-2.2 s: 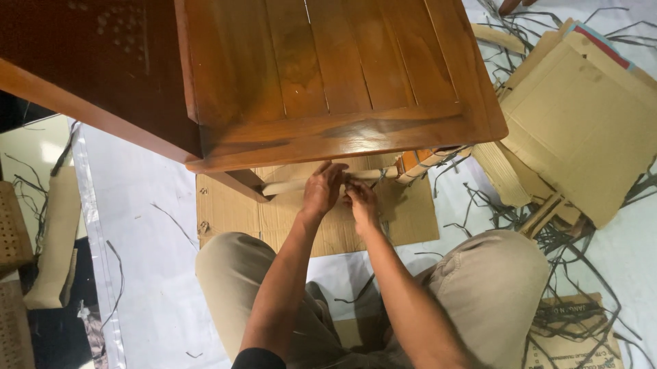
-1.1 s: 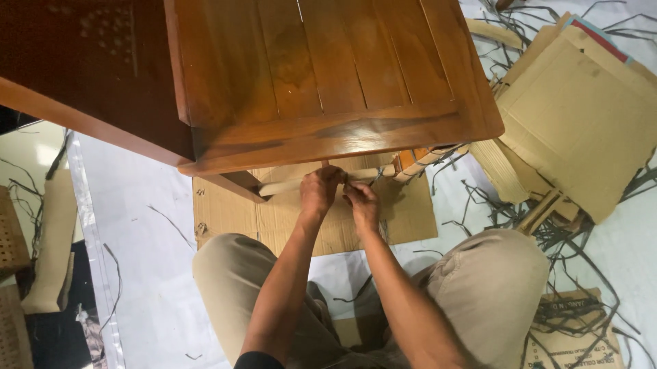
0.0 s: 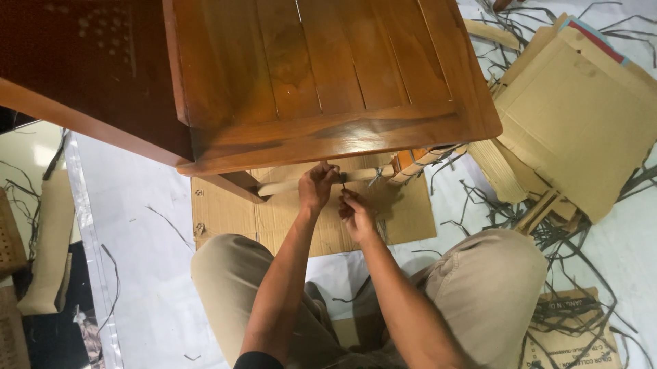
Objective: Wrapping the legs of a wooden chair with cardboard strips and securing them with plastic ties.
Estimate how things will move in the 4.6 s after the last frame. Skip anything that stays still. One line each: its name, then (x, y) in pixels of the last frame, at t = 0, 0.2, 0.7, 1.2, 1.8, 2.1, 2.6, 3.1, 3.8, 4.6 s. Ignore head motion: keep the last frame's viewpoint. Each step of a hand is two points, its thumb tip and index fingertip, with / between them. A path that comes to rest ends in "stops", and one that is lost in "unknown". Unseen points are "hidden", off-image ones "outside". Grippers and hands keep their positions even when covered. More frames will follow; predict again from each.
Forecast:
left hand: (338, 169)/(338, 173) (343, 173)/(341, 176) (346, 178)/(346, 181) (344, 181)/(350, 179) stops

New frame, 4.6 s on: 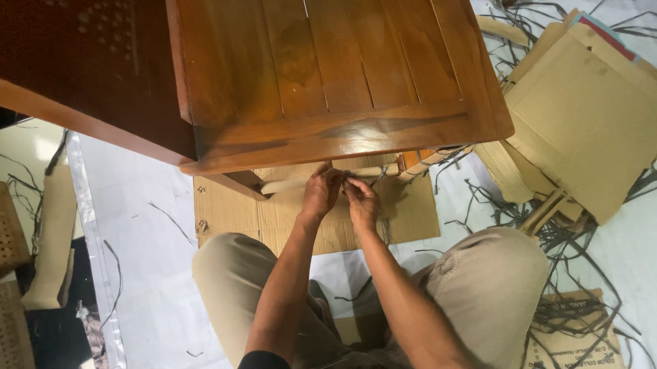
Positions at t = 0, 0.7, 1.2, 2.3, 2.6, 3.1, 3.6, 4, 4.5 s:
black plastic tie: (345, 178) (345, 178) (343, 176) (324, 168) stops
black plastic tie: (464, 224) (464, 224) (464, 224) (464, 224) (464, 224) (476, 254) (466, 243) (412, 232) (377, 227)
left hand: (343, 179)/(345, 175) (341, 177)/(345, 175) (335, 176)/(338, 166) (387, 249)/(387, 243) (394, 263)/(394, 257) (395, 264)/(396, 259) (396, 259)/(397, 254) (404, 234)/(400, 228) (372, 214)/(373, 217)
right hand: (345, 185)/(347, 178) (345, 190)/(347, 188) (341, 203)/(344, 202) (401, 255)/(403, 252) (429, 263)/(435, 261) (464, 267)/(468, 267) (457, 258)/(464, 247) (414, 243)/(408, 233) (378, 234)/(381, 226)

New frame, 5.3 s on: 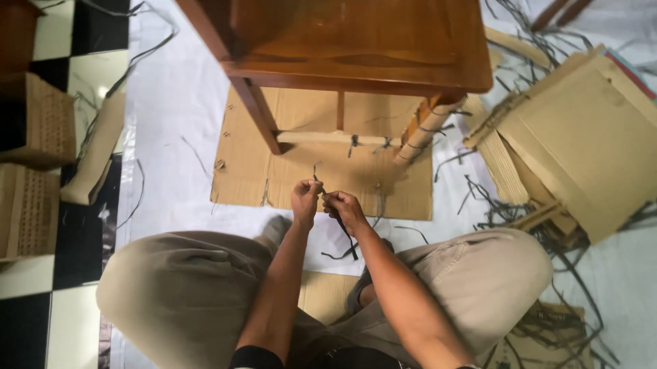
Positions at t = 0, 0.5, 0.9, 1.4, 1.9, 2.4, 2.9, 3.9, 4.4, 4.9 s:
black plastic tie: (333, 208) (334, 203) (337, 190) (327, 167) (326, 170) (325, 157) (327, 135) (326, 134) (328, 140) (328, 142)
left hand: (319, 184)/(317, 185) (311, 152)/(311, 155) (319, 136)/(320, 130) (323, 134)/(321, 139) stops
right hand: (324, 198)/(324, 198) (325, 191)/(325, 190) (330, 174)/(330, 176) (323, 147)/(325, 148) (323, 149)/(325, 150) (323, 156)/(325, 156) (327, 124)/(325, 122) (338, 117)/(335, 121) (329, 152)/(338, 143) (320, 152)/(332, 146)

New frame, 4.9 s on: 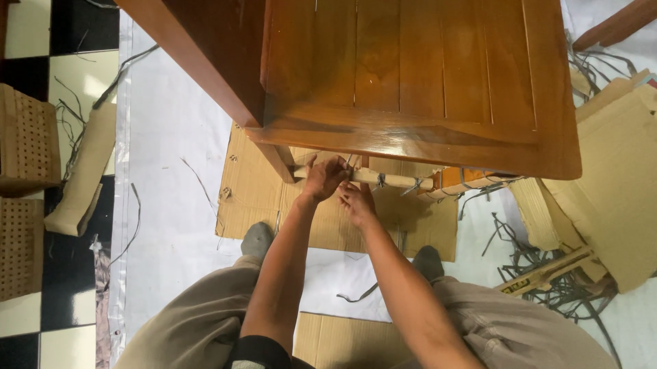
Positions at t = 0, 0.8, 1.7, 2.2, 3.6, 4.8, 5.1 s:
left hand: (349, 173)/(345, 171) (352, 172)/(351, 171) (348, 166)/(348, 164) (349, 173)/(351, 173) (348, 165)/(348, 168) (345, 161)/(343, 165) (343, 160)/(343, 164)
right hand: (340, 187)/(353, 180) (345, 191)/(345, 191) (345, 199)/(345, 202) (350, 188)/(347, 190) (350, 179)/(351, 179) (350, 190)/(354, 184) (349, 192)/(352, 185)

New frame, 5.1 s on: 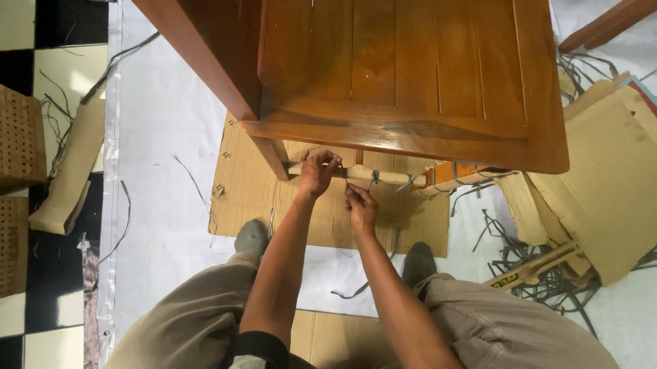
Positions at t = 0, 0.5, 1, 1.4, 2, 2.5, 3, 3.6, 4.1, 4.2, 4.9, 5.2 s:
black plastic tie: (344, 173) (346, 174) (346, 174) (347, 174) (348, 171) (345, 172) (345, 170) (346, 172) (345, 172) (345, 172) (343, 176) (354, 162)
left hand: (341, 159)/(341, 164) (345, 167)/(342, 170) (346, 172)/(344, 174) (346, 170)/(346, 172) (346, 175)/(345, 174) (346, 175)/(343, 174) (343, 174)/(342, 172) (343, 173)/(343, 172) (344, 175)/(343, 174) (344, 175)/(344, 175) (349, 172)/(343, 164) (359, 180)/(348, 160)
right hand: (347, 191)/(349, 185) (349, 186)/(349, 181) (345, 181)/(346, 176) (346, 178)/(347, 176) (349, 174)/(351, 173) (346, 171)/(346, 171) (349, 172)/(349, 172) (348, 178)/(361, 171) (347, 176)/(347, 174) (348, 175)/(349, 174) (357, 210)/(359, 208) (386, 226)/(388, 225)

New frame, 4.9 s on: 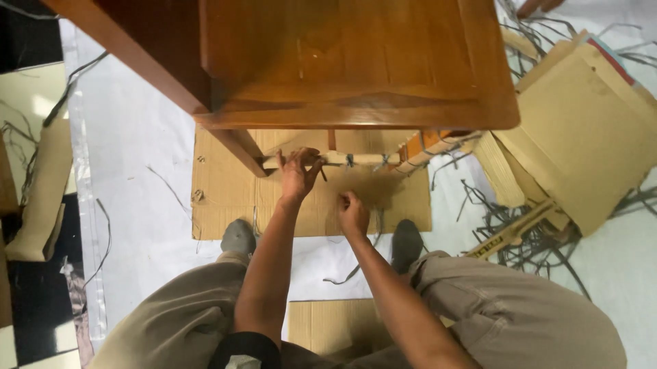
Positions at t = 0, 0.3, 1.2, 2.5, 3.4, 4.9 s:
black plastic tie: (319, 165) (328, 152) stops
black plastic tie: (354, 272) (354, 272) (374, 244) (371, 217) (336, 215) (303, 197)
left hand: (325, 161)/(319, 153) (335, 168)/(322, 149) (363, 232)/(365, 226) (362, 217)/(359, 207) (333, 210)/(330, 207) (299, 173)/(296, 179)
right hand: (340, 198)/(341, 196) (372, 211)/(373, 209) (373, 227)/(375, 227) (398, 199)/(401, 204) (351, 211)/(351, 214) (312, 196)/(314, 201)

